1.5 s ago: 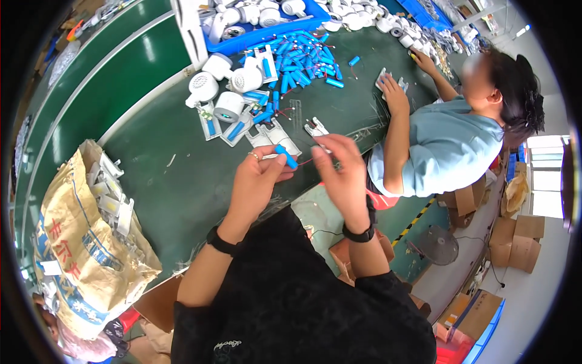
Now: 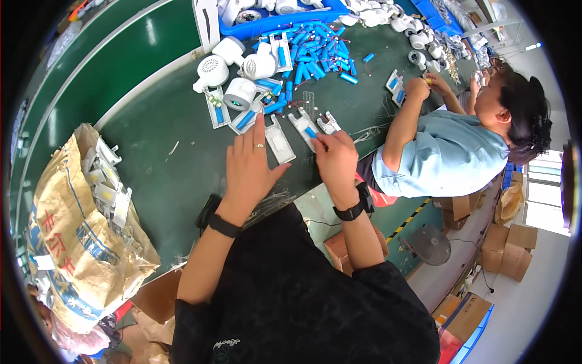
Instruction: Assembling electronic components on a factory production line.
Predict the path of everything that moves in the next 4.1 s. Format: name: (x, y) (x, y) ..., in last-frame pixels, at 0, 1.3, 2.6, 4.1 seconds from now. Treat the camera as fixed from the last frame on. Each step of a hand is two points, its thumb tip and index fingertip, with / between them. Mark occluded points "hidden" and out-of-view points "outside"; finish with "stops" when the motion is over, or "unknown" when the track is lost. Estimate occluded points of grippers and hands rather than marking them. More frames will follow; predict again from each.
blue cylindrical battery: (311, 133) hidden (362, 97) (362, 97)
white plastic handle shell: (305, 127) hidden (359, 95) (359, 95)
blue cylindrical battery: hidden (331, 72) (297, 141) (359, 115)
white plastic handle shell: (279, 143) (279, 143) (293, 139) (355, 115)
left hand: (284, 166)/(259, 114) (235, 129)/(231, 118) (299, 165)/(274, 109) (232, 163)/(212, 135)
right hand: (316, 141)/(320, 136) (322, 78)/(322, 69) (306, 148)/(308, 141) (362, 119)/(365, 115)

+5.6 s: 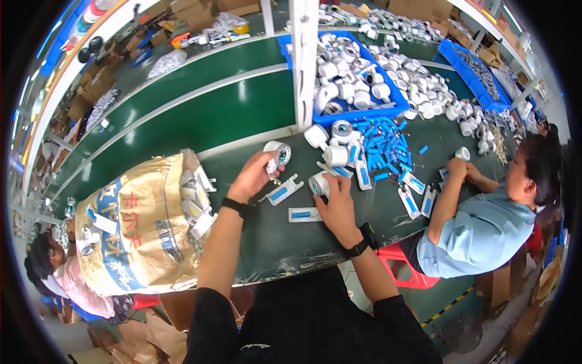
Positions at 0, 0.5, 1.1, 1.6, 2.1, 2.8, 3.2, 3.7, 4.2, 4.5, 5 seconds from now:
white fan head with wired handle: (277, 154) (249, 150) (246, 154) (247, 156) (246, 155) (248, 155) (248, 155) (247, 156) (243, 143) (216, 119) (203, 106)
white fan head with wired handle: (320, 184) (293, 165) (296, 165) (296, 166) (296, 165) (293, 167) (293, 167) (291, 168) (261, 152) (233, 120) (219, 97)
left hand: (275, 152)/(279, 150) (253, 142)/(246, 158) (236, 161)/(230, 170) (232, 169)/(234, 170) (231, 171)/(234, 173) (233, 170)/(236, 172) (234, 171)/(236, 171) (234, 171)/(236, 172) (246, 153)/(236, 129) (223, 126)/(209, 113) (261, 125)/(253, 119)
right hand: (315, 199)/(325, 175) (303, 168)/(307, 156) (312, 189)/(318, 182) (314, 187)/(319, 181) (318, 185)/(323, 181) (316, 185)/(321, 183) (315, 186)/(321, 183) (314, 188)/(320, 184) (260, 166)/(279, 148) (236, 129)/(247, 114) (287, 166)/(280, 147)

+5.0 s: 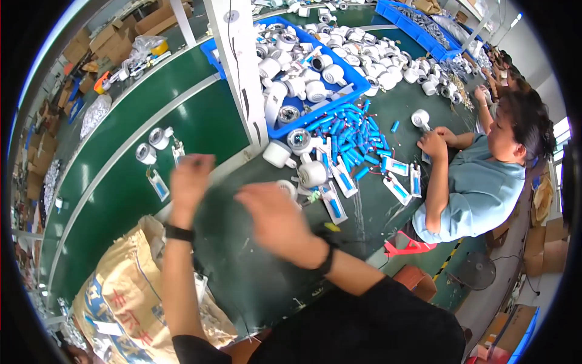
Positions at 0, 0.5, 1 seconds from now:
white fan head with wired handle: (286, 191) (254, 222) (211, 223)
left hand: (209, 163)/(197, 157) (257, 227)/(243, 205) (211, 237)/(196, 221)
right hand: (258, 211)/(243, 194) (286, 235)/(279, 221) (297, 183)/(297, 169)

